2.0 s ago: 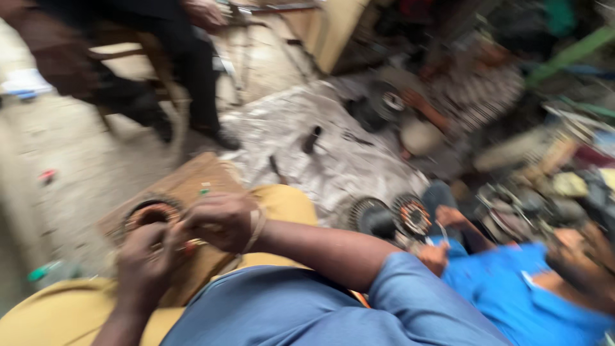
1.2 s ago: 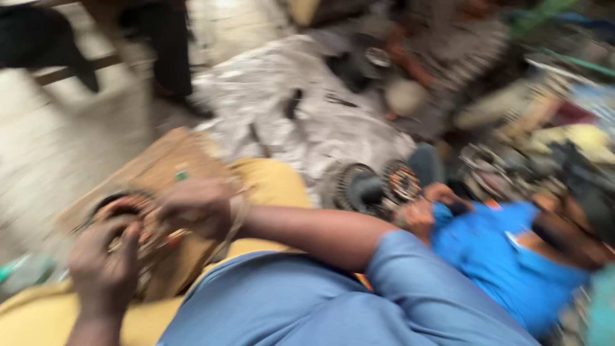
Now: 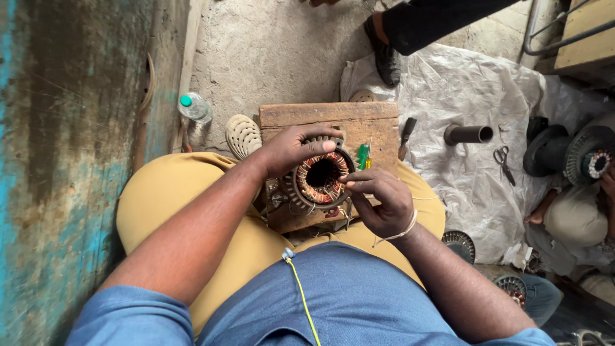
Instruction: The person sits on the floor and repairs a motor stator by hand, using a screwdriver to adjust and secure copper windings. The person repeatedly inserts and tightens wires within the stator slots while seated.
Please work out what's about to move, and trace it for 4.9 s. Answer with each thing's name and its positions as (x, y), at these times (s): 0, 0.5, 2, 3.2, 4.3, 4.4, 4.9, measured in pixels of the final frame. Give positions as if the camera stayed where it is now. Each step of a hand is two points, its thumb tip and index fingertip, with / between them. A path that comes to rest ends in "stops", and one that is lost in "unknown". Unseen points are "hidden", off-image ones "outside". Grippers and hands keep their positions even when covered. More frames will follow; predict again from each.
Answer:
white binding string: (402, 231) (405, 231) (401, 228) (388, 215) (357, 182) (355, 181) (355, 177)
left hand: (332, 149)/(339, 136) (331, 159)/(335, 135) (337, 176)/(346, 155) (329, 158)/(341, 142) (304, 155)/(309, 132) (307, 173)/(312, 150) (318, 183)/(321, 173)
right hand: (349, 190)/(353, 187) (355, 198)/(357, 196) (351, 206)/(348, 204) (336, 192)/(335, 186) (322, 175)/(324, 169) (323, 178)/(324, 168) (325, 184)/(328, 172)

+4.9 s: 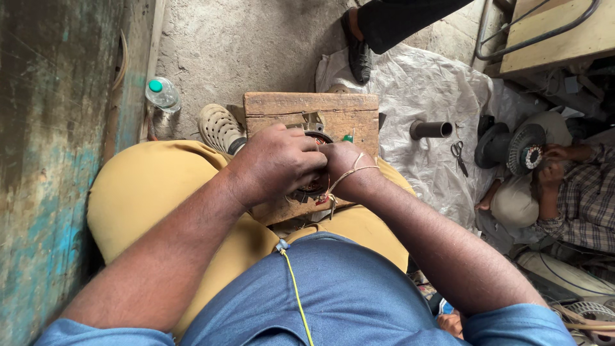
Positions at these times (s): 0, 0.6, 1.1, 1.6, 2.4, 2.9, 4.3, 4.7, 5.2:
yellow-handled screwdriver: (352, 152) (352, 152) (352, 152) (352, 152) (352, 152) (352, 152) (352, 152) (352, 152) (364, 155)
white binding string: (348, 171) (346, 164) (344, 160) (347, 161) (341, 157) (341, 158) (328, 158) (330, 156) (335, 156)
left hand: (312, 177)/(316, 166) (313, 167)/(305, 163) (311, 160)/(301, 153) (313, 160)/(305, 152) (309, 156)/(299, 148) (308, 158)/(299, 150) (311, 151)/(303, 146) (309, 152)/(298, 146) (309, 151)/(297, 144)
right hand: (315, 178)/(318, 165) (317, 174)/(319, 165) (307, 173)/(311, 161) (310, 174)/(318, 163) (313, 174)/(314, 157) (315, 177)/(315, 162) (364, 164)/(353, 141) (356, 161)/(363, 139) (364, 162)/(371, 147)

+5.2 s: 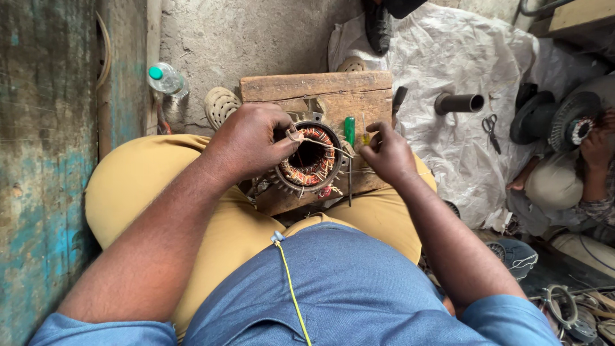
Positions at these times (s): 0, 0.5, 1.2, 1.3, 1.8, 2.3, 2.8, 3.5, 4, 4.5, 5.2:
yellow-handled screwdriver: (366, 139) (406, 139) (467, 116) (482, 125) (399, 192) (353, 198) (337, 194) (328, 193) (329, 197) (333, 188) (339, 178)
white binding string: (327, 145) (347, 150) (344, 128) (344, 134) (339, 139) stops
left hand: (298, 141)/(286, 135) (298, 139)/(289, 135) (301, 146)/(294, 142) (302, 148)/(294, 142) (298, 157)/(302, 148) (295, 155)/(300, 152) (294, 153)/(301, 148) (296, 151)/(303, 141) (296, 152)/(300, 144) (296, 154)/(299, 146) (294, 155)/(299, 149)
right hand: (364, 148)/(372, 131) (411, 141)/(423, 113) (462, 134)/(472, 99) (460, 131)/(484, 106) (396, 197)/(395, 184) (347, 204)/(345, 188) (335, 205)/(336, 189) (329, 204)/(324, 190) (331, 207)/(324, 191) (334, 197)/(332, 184) (344, 184)/(341, 175)

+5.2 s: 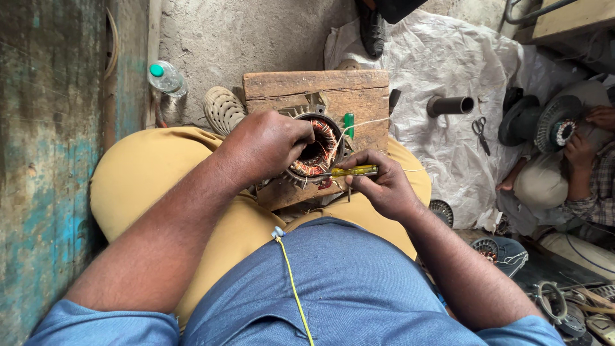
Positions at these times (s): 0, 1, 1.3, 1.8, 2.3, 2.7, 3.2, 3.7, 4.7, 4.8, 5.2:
yellow-handled screwdriver: (345, 172) (345, 171) (346, 173) (343, 172) (357, 185) (351, 183) (342, 188) (338, 182) (338, 175) stops
left hand: (302, 148)/(307, 141) (299, 152)/(305, 151) (303, 151)/(308, 147) (305, 153)/(309, 148) (301, 150)/(305, 149) (302, 149)/(306, 148) (306, 153)/(310, 146) (307, 154)/(310, 147) (297, 164)/(304, 157) stops
right hand: (349, 178)/(346, 169) (350, 174)/(345, 169) (351, 173)/(348, 172) (354, 166)/(352, 169) (359, 185)/(364, 185) (350, 182)/(356, 181) (340, 193)/(347, 186) (340, 181)/(343, 178) (349, 165)/(348, 170) (349, 165)/(348, 170) (349, 170)/(348, 170)

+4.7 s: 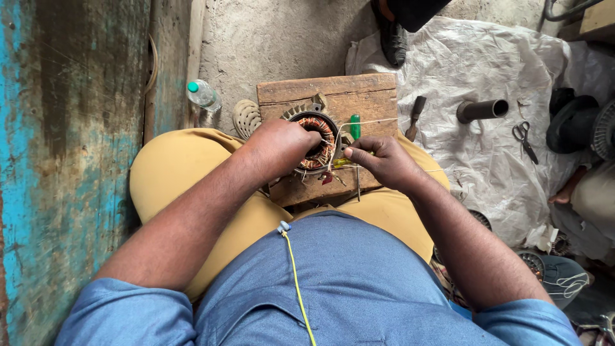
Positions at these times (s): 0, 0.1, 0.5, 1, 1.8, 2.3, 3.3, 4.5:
right hand: (347, 152)/(349, 159) (347, 152)/(349, 159) (348, 157)/(348, 159) (354, 158)/(355, 160) (343, 166)/(345, 163) (346, 158)/(348, 161) (351, 155)/(353, 161) (349, 150)/(355, 166)

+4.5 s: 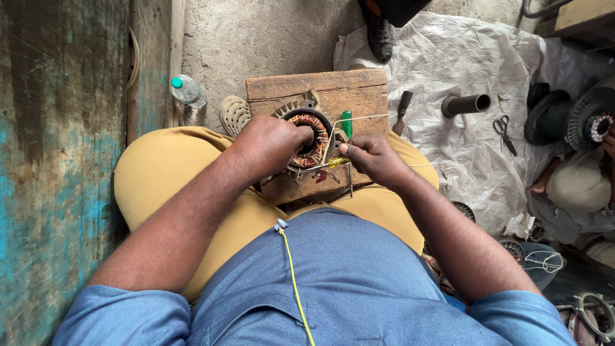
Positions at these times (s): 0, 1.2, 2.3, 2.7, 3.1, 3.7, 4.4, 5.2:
yellow-handled screwdriver: (334, 161) (333, 161) (334, 158) (333, 158) (332, 159) (346, 159) (353, 161) hidden
white binding string: (335, 122) (336, 122) (336, 121) (335, 125) (334, 126) (335, 123) (346, 155) (337, 147)
right hand: (343, 148)/(350, 163) (339, 152)/(347, 158) (343, 147)/(345, 154) (341, 146)/(348, 157) (340, 150)/(345, 161) (359, 153)/(359, 159) (360, 169)/(364, 155) (310, 182)/(300, 171)

